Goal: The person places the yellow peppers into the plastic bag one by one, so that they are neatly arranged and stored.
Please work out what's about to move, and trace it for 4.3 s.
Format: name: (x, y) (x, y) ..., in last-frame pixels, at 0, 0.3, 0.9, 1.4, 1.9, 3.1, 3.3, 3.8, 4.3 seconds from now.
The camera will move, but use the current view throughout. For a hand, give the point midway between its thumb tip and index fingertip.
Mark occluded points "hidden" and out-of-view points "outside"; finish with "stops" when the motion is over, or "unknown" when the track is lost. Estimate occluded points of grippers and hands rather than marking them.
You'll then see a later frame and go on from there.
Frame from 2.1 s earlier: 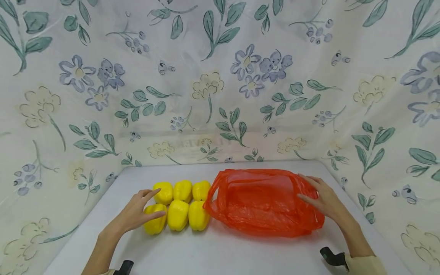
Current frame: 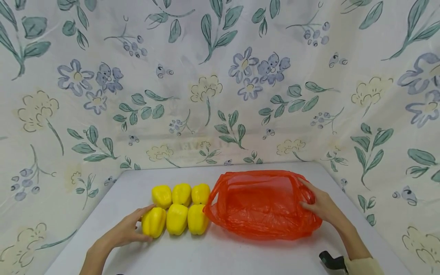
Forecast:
yellow bell pepper: (153, 222) (153, 221) (149, 214) (158, 199) (178, 194) (215, 186) (223, 188) (241, 194) (254, 194)
left hand: (150, 223) (150, 222) (146, 214) (153, 199) (173, 194) (212, 186) (219, 188) (237, 194) (252, 195)

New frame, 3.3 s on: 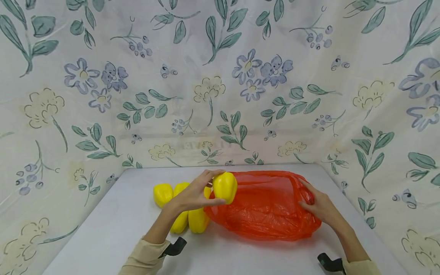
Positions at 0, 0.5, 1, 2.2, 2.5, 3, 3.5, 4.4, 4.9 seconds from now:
yellow bell pepper: (225, 187) (242, 193) (255, 194) (279, 200) (279, 198) (282, 194) stops
left hand: (221, 187) (239, 193) (253, 195) (278, 200) (278, 198) (280, 193) (283, 193) (280, 191) (269, 194)

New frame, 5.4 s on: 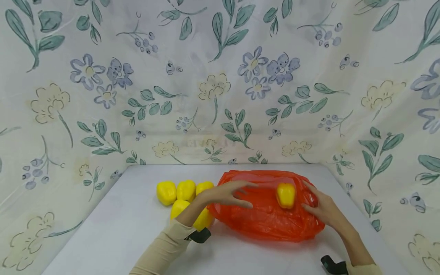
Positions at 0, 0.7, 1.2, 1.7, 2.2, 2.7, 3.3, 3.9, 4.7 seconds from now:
yellow bell pepper: (179, 212) (179, 212) (179, 212) (179, 212) (179, 212) (182, 214) (181, 203) (190, 191) (221, 185)
left hand: (250, 197) (210, 189) (190, 195) (182, 204) (180, 211) (179, 214) (177, 203) (187, 192) (216, 184)

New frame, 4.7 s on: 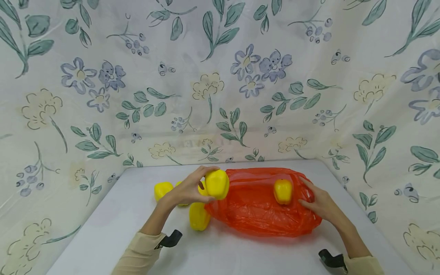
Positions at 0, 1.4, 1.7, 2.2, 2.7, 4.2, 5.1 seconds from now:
yellow bell pepper: (217, 184) (261, 193) stops
left hand: (212, 184) (259, 193) (261, 191) (261, 189) (261, 190) (210, 189) (189, 213)

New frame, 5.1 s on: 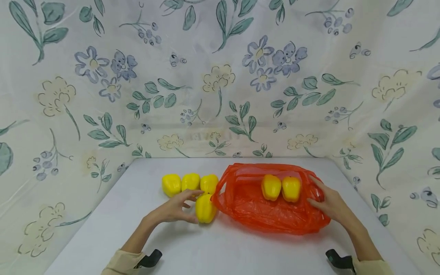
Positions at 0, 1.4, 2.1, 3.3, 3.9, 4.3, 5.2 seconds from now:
yellow bell pepper: (206, 209) (203, 203) (199, 186) (241, 180) (250, 186) stops
left hand: (196, 206) (196, 203) (193, 188) (236, 181) (245, 187) stops

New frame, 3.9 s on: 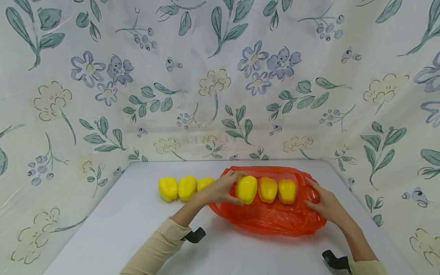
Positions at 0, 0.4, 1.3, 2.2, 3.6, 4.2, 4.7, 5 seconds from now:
left hand: (242, 190) (245, 190) (245, 188) (244, 185) (197, 174) (165, 181) (168, 185) (169, 186)

